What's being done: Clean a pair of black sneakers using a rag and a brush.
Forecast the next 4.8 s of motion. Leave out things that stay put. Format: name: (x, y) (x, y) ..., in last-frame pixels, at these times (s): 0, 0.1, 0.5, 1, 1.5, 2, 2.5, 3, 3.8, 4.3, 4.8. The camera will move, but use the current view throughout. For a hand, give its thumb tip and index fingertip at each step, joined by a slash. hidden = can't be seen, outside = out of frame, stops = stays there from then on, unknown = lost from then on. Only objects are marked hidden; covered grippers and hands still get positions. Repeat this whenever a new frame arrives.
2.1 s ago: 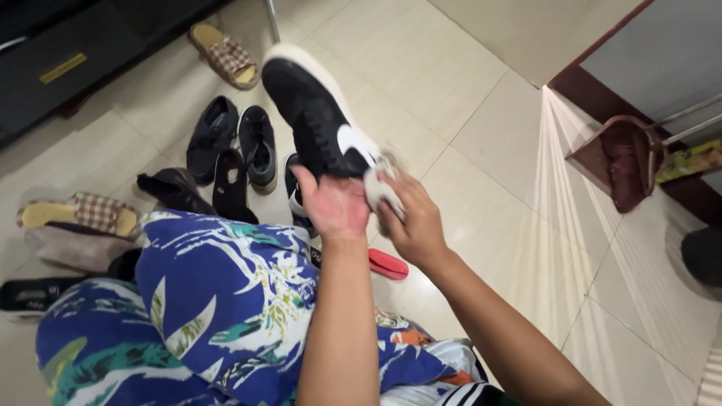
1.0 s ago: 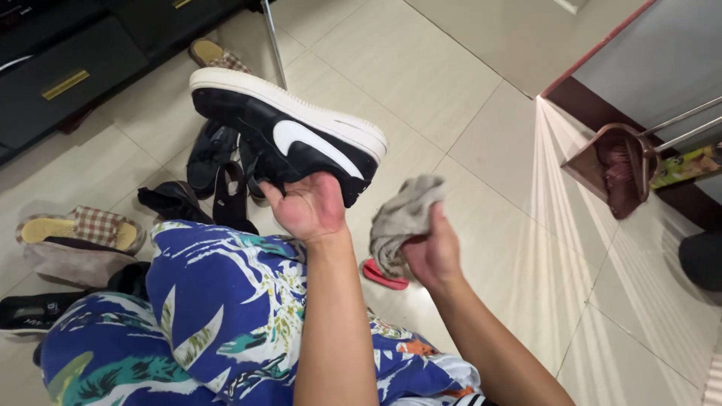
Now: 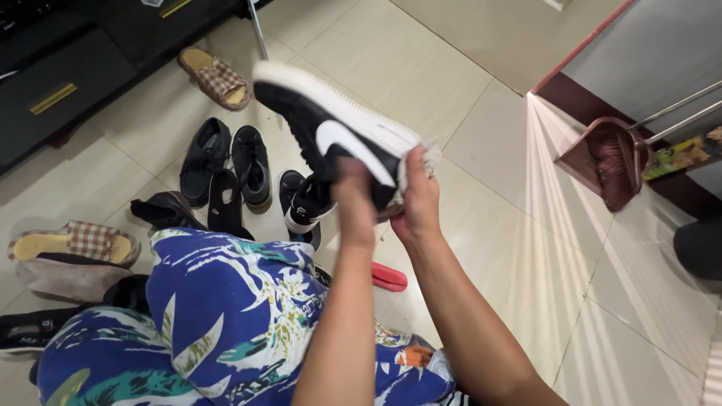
black sneaker with white swoosh and sole: (336, 138) (340, 150) (351, 169) (352, 205) (336, 193) (357, 207) (368, 191) (363, 196) (350, 180) (335, 178) (317, 185)
light gray rag: (415, 169) (416, 161) (423, 192) (357, 180) (359, 186) (397, 214) (389, 211) (432, 171) (423, 223) (371, 192) (357, 196)
left hand: (320, 175)/(357, 155) (357, 169)/(371, 184) (349, 160)/(367, 161) (319, 177)/(362, 162) (315, 185)/(368, 163) (342, 179)/(389, 176) (295, 201)/(345, 171) (308, 192)/(345, 169) (293, 189)/(325, 166) (316, 185)/(356, 166) (320, 193)/(353, 175)
right hand: (417, 152)/(397, 146) (418, 149)/(399, 147) (474, 166)/(440, 154) (360, 191)/(361, 158) (363, 211)/(374, 192) (370, 171)/(383, 176) (393, 247)/(389, 217) (441, 188)/(421, 173) (437, 211)/(426, 229) (369, 219)/(369, 181) (355, 217)/(355, 177)

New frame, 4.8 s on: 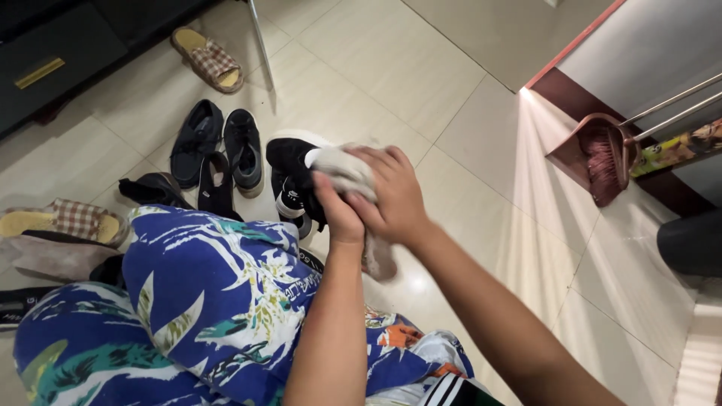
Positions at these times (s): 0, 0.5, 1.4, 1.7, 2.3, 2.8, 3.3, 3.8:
black sneaker with white swoosh and sole: (310, 169) (338, 171) (375, 205) (340, 201) (339, 186) (354, 170) (345, 185) (354, 170)
light gray rag: (350, 178) (403, 228) (415, 83) (395, 161) (356, 190) (379, 153) (369, 177) (408, 147)
left hand: (314, 176)/(347, 160) (279, 159)/(312, 141) (340, 163)/(355, 174) (328, 169)/(353, 158) (349, 165)/(381, 150) (363, 173)/(391, 178) (302, 169)/(334, 155) (292, 176)/(315, 165)
right hand: (348, 199)/(348, 159) (419, 196)/(413, 210) (460, 55)/(425, 44) (409, 143)/(408, 134) (366, 201)/(356, 165) (385, 153)/(374, 141) (375, 210)/(362, 193) (411, 166)/(423, 130)

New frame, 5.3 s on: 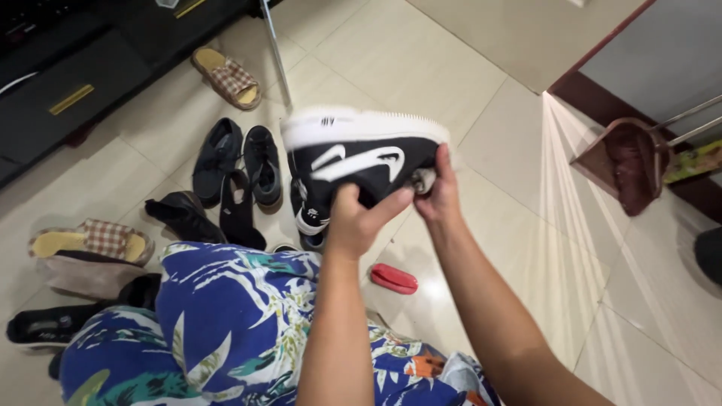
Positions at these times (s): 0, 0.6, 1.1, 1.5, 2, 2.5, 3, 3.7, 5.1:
black sneaker with white swoosh and sole: (361, 156) (356, 170) (341, 200) (343, 218) (355, 197) (342, 219) (345, 211) (338, 215) (354, 172)
light gray rag: (422, 180) (469, 99) (378, 132) (343, 180) (395, 145) (326, 188) (362, 173) (346, 184) (325, 180)
left hand: (395, 189)/(392, 181) (381, 199)/(383, 179) (389, 199)/(387, 172) (442, 237)/(417, 170) (445, 221)/(412, 171) (429, 226)/(407, 171) (440, 247)/(401, 171) (432, 243)/(394, 184) (281, 210)/(324, 164)
right hand: (450, 147)/(419, 139) (446, 109)/(454, 87) (381, 156)/(372, 128) (338, 237)/(318, 175) (402, 156)/(386, 133) (348, 208)/(329, 174) (364, 192)/(350, 163) (366, 210)/(328, 183) (342, 191)/(339, 169)

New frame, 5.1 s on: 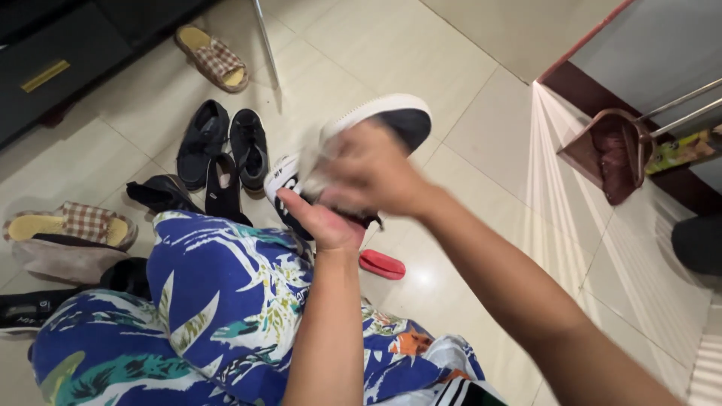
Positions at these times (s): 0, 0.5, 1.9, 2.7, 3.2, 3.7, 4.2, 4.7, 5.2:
black sneaker with white swoosh and sole: (350, 158) (340, 168) (346, 165) (365, 186) (363, 190) (340, 174) (334, 201) (344, 168) (365, 165)
light gray rag: (322, 164) (424, 99) (305, 176) (424, 86) (423, 128) (482, 112) (354, 149) (399, 195) (462, 104)
left hand: (276, 194)/(319, 149) (267, 183)/(300, 149) (277, 196)/(324, 163) (304, 178)/(343, 154) (311, 172)/(355, 148) (317, 184)/(328, 153) (357, 203)/(364, 167) (280, 190)/(293, 147) (261, 192)/(331, 140)
right hand: (339, 174)/(336, 152) (415, 97)/(422, 96) (323, 207)/(312, 193) (436, 61)/(431, 78) (422, 145)/(425, 134) (509, 105)/(486, 100) (385, 155)/(374, 146) (414, 167)/(409, 170) (485, 115)/(483, 94)

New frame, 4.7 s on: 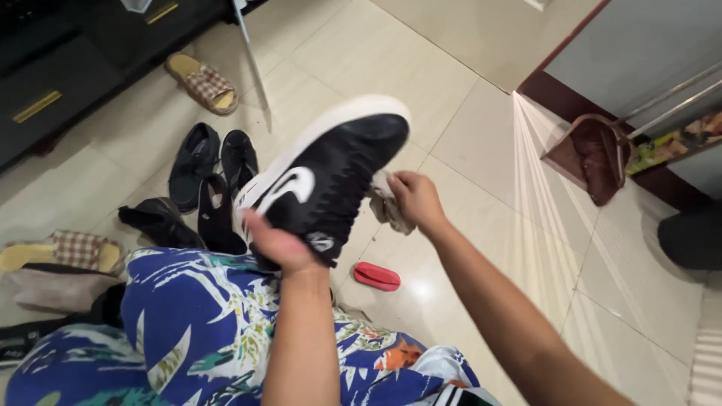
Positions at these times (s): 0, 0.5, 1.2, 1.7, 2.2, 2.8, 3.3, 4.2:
black sneaker with white swoosh and sole: (325, 180) (345, 177) (329, 202) (336, 193) (338, 175) (325, 186) (328, 185) (335, 192)
light gray rag: (387, 205) (436, 115) (374, 124) (405, 103) (308, 203) (367, 128) (373, 123) (406, 129)
left hand: (259, 204)/(275, 162) (240, 207)/(311, 153) (281, 194)/(321, 159) (284, 193)/(322, 162) (252, 217)/(310, 180) (231, 216)/(303, 153) (239, 208)/(312, 153) (249, 209)/(304, 166)
right hand: (400, 177)/(395, 180) (457, 125)/(455, 105) (392, 128)/(394, 113) (410, 107)/(402, 102) (318, 236)/(310, 221) (371, 166)/(353, 155) (388, 150)/(374, 130) (410, 156)/(395, 150)

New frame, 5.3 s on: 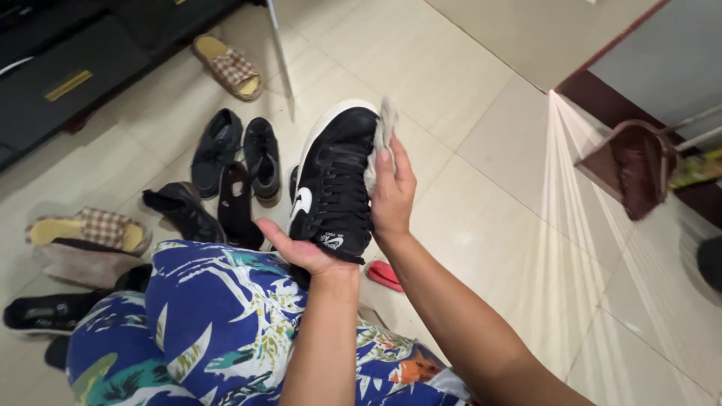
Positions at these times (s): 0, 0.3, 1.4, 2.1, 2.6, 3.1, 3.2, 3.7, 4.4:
black sneaker with white swoosh and sole: (336, 180) (332, 178) (330, 189) (312, 195) (310, 203) (322, 182) (314, 171) (279, 170) (268, 166)
light gray rag: (384, 141) (370, 182) (367, 178) (310, 182) (359, 156) (405, 177) (404, 188) (321, 188) (324, 199)
left hand: (255, 221)/(311, 160) (249, 226)/(304, 162) (246, 224)/(292, 170) (290, 212)/(323, 172) (295, 222)/(309, 177) (237, 211)/(292, 163) (232, 215)/(289, 158) (227, 244)/(263, 178) (211, 249)/(234, 175)
right hand: (382, 154)/(384, 131) (384, 187)/(374, 165) (368, 191)/(366, 175) (324, 193)/(314, 180) (374, 127)/(367, 121) (409, 152)/(406, 158) (420, 164)/(407, 167) (327, 204)/(321, 178) (330, 212)/(322, 188)

